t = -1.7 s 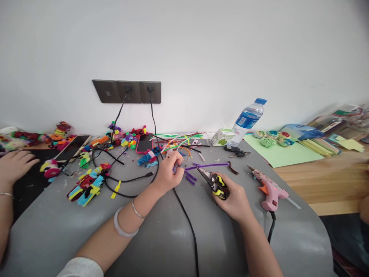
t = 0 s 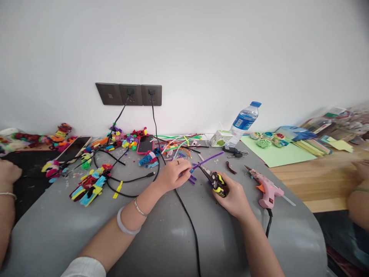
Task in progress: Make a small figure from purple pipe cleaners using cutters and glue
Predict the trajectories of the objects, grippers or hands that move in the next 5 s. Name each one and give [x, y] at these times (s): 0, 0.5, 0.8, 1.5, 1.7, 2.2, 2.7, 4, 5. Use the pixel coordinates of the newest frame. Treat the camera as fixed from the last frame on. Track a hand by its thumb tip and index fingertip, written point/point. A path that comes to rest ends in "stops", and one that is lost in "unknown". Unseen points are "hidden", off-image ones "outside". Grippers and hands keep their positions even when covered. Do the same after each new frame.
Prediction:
yellow and black cutters: [216, 182] [239, 181] [235, 182] stops
long purple pipe cleaner: [206, 160] [200, 149] [197, 149] [207, 164] [206, 170] [203, 183] [201, 181] [191, 169] [201, 167]
left hand: [190, 170]/[189, 174] [189, 163]/[185, 170] [191, 166]/[188, 170] [197, 177]/[191, 181] [199, 182]/[192, 186] [203, 185]/[201, 186] [203, 187]/[197, 186] [194, 162]/[190, 164] [194, 171]/[193, 168]
right hand: [217, 189]/[210, 176] [231, 185]/[233, 176] [230, 188]/[235, 177] [218, 165]/[213, 159] [212, 159]/[208, 162] [205, 163]/[204, 176] [201, 163]/[200, 176] [196, 178]/[198, 184] [204, 171]/[204, 164]

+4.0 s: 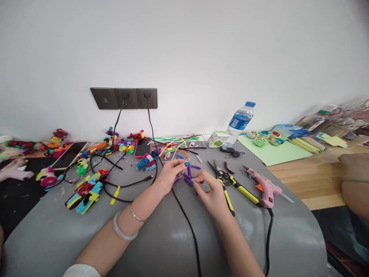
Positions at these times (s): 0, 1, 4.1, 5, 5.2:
pink glue gun: [265, 186] [265, 186] hidden [213, 183] [213, 182]
long purple pipe cleaner: [189, 172] [199, 169] [195, 169] [186, 160] [186, 160]
left hand: [191, 164]/[188, 167] [192, 173]/[191, 171] [193, 172]/[191, 173] [183, 165]/[182, 164] [183, 166]/[182, 165]
right hand: [193, 180]/[196, 186] [202, 173]/[202, 166] unknown

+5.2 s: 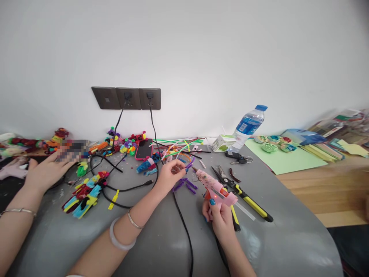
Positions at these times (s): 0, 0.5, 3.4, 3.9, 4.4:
pink glue gun: [217, 191] [217, 190] [280, 199] stops
long purple pipe cleaner: [189, 165] [190, 166] [196, 168] [196, 169] [197, 173]
left hand: [186, 172]/[185, 170] [186, 172]/[185, 171] [191, 172]/[191, 172] [191, 173]/[190, 173] [191, 175]/[191, 176]
right hand: [210, 198]/[204, 207] [210, 198]/[204, 205] [276, 202]/[283, 209] [258, 187]/[262, 183] [205, 168]/[204, 165]

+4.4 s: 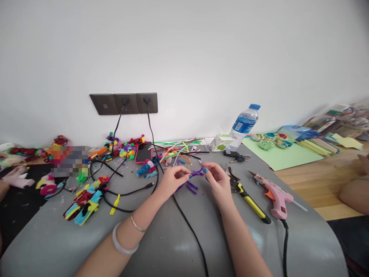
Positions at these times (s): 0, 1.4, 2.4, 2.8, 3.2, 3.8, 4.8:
left hand: [190, 175]/[191, 176] [190, 176]/[190, 179] [191, 173]/[189, 175] [192, 171]/[189, 175] [189, 168]/[186, 171] stops
right hand: [204, 168]/[203, 165] [204, 170]/[204, 173] [203, 170]/[203, 174] stops

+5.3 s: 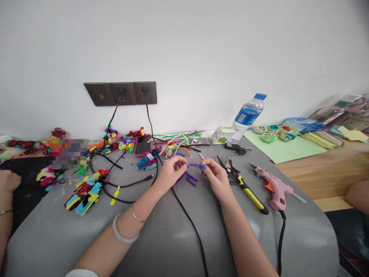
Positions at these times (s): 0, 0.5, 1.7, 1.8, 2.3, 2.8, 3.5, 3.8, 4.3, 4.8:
long purple pipe cleaner: [195, 165] [195, 164] [198, 172] [198, 172] [197, 176] [196, 167] [196, 167] [196, 171] stops
left hand: [186, 166]/[187, 165] [186, 165]/[186, 165] [193, 175]/[191, 176] [192, 175]/[191, 177] [192, 177]/[191, 179] [189, 169]/[189, 171] [190, 170]/[188, 171] [192, 172]/[190, 174] stops

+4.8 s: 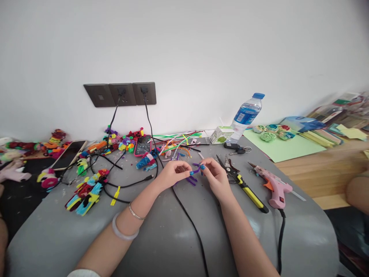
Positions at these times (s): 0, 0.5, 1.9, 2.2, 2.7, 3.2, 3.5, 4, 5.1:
left hand: [192, 173]/[191, 174] [192, 172]/[190, 173] [192, 172]/[190, 173] [192, 171]/[191, 172] [192, 172]/[190, 173] [187, 162]/[185, 159] [191, 167]/[190, 165] [190, 169]/[193, 168] [193, 175]/[195, 174]

